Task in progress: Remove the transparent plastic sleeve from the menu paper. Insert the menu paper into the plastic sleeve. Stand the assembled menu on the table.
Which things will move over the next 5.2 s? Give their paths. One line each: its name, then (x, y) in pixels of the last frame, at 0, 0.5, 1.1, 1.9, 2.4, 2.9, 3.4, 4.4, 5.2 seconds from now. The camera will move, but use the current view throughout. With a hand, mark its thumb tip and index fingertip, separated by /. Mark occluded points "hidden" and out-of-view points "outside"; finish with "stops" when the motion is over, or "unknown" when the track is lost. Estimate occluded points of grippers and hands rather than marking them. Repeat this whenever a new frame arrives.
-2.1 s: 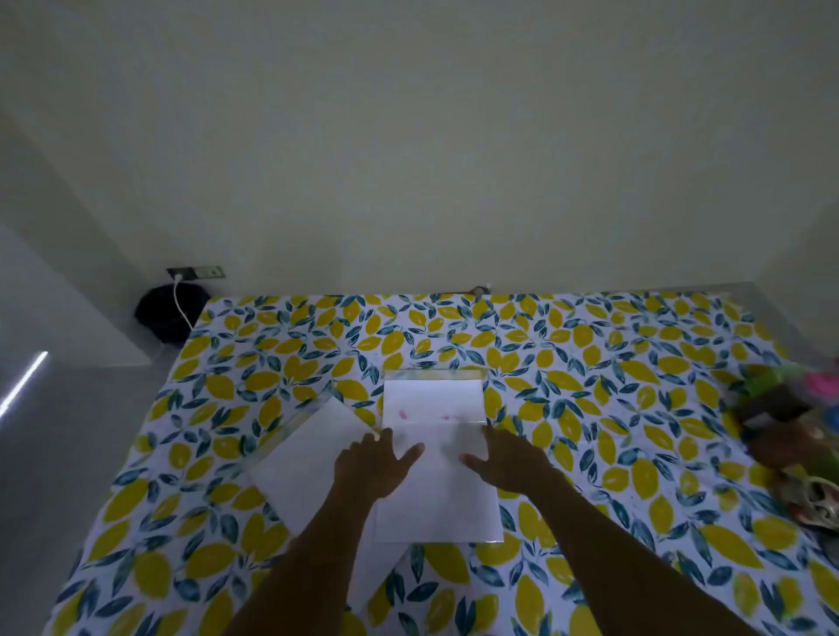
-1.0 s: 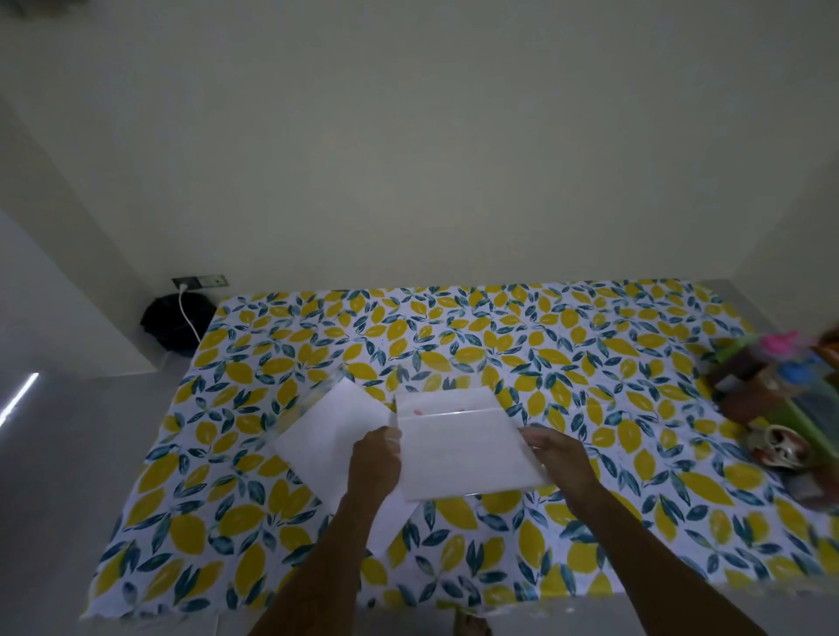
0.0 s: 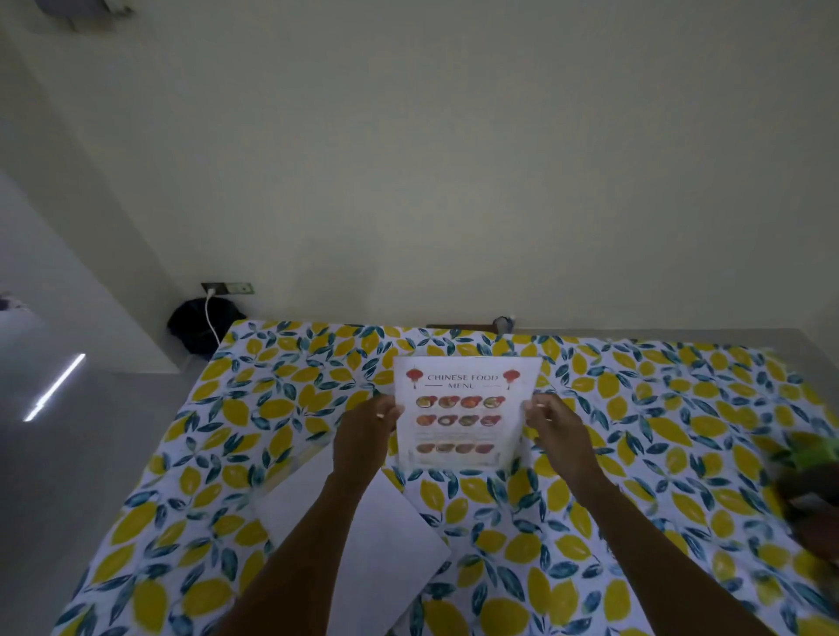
Thai food menu in clear stand: (361, 538) (361, 538) (361, 538) (361, 538) (361, 538) (329, 546) (295, 558) (325, 418) (334, 402)
left hand: (398, 404)/(395, 418) (398, 392)/(397, 394) (406, 401)/(399, 399) (322, 575)/(301, 539) (303, 585)/(278, 569) (286, 583)/(258, 577) (192, 576)/(207, 565) (247, 406)/(225, 431) (258, 380)/(252, 397)
right hand: (528, 401)/(525, 407) (524, 395)/(523, 397) (523, 396)/(525, 401) (413, 540)/(422, 501) (393, 538)/(398, 508) (392, 533)/(394, 507) (356, 552)/(346, 550) (375, 411)/(379, 418) (383, 397)/(384, 398)

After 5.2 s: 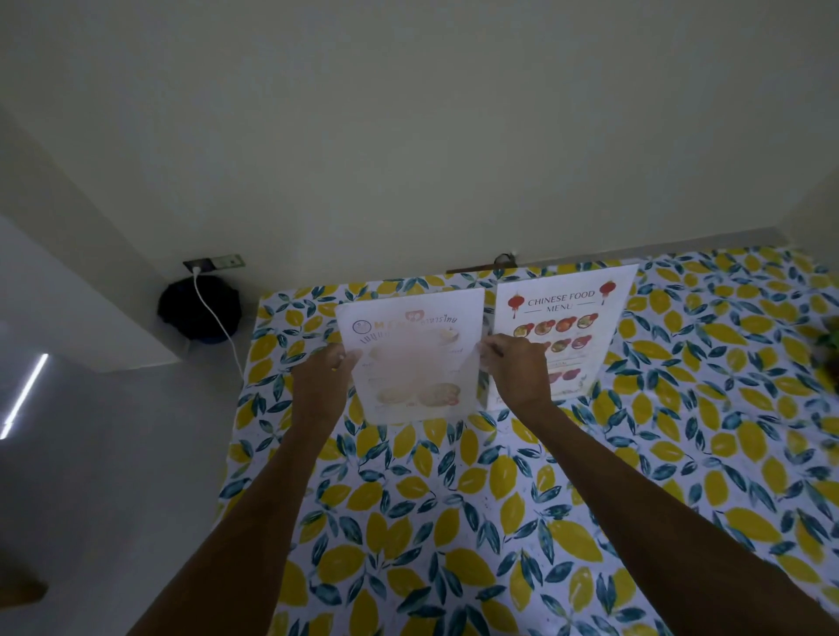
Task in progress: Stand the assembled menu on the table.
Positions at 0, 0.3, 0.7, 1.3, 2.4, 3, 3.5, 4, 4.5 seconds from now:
Chinese food menu in clear stand: (560, 336) (560, 336) (560, 336) (560, 336) (560, 336) (568, 341) (702, 321) (822, 258) outside
left hand: (355, 348)/(349, 366) (356, 347)/(352, 367) (355, 348)/(350, 368) (373, 389)/(356, 369) (527, 384)/(484, 352) (520, 364)/(509, 368) (635, 336)/(618, 346) (769, 269)/(750, 279) (818, 214)/(809, 219)
right hand: (485, 344)/(482, 346) (488, 346)/(482, 349) (489, 350)/(485, 348) (478, 393)/(477, 366) (613, 370)/(632, 336) (635, 353)/(636, 355) (784, 351)/(782, 351) outside outside

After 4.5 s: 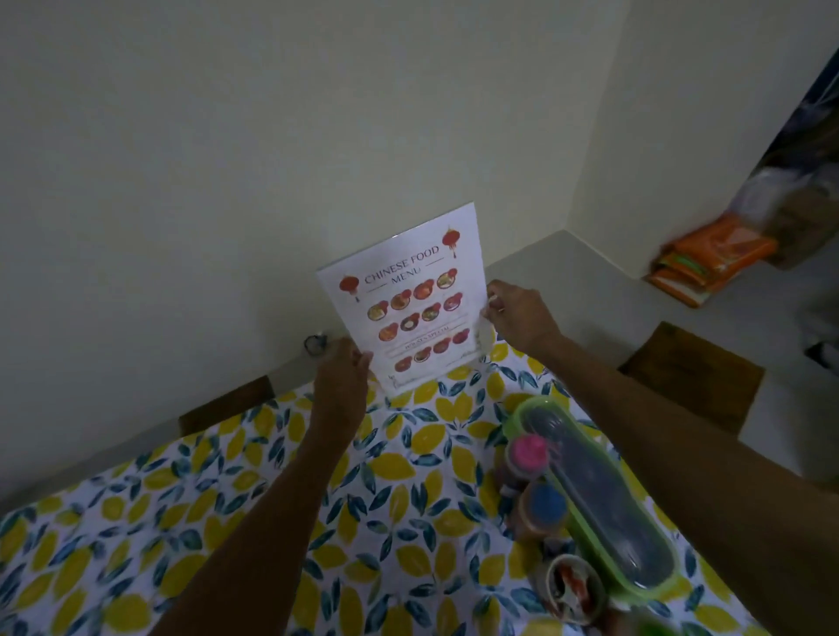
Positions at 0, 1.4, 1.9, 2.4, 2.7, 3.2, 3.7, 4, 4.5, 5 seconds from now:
Chinese food menu in clear stand: (416, 306) (442, 292) (446, 292) (446, 292) (446, 292) (446, 292) hidden hidden hidden hidden
left hand: (366, 352)/(361, 359) (411, 332)/(403, 330) (402, 363)/(370, 349) (270, 530)/(234, 492) outside outside outside outside outside outside
right hand: (487, 311)/(493, 307) (497, 294)/(499, 304) (484, 319)/(494, 307) (336, 476)/(344, 427) outside/(180, 589) outside outside outside outside outside

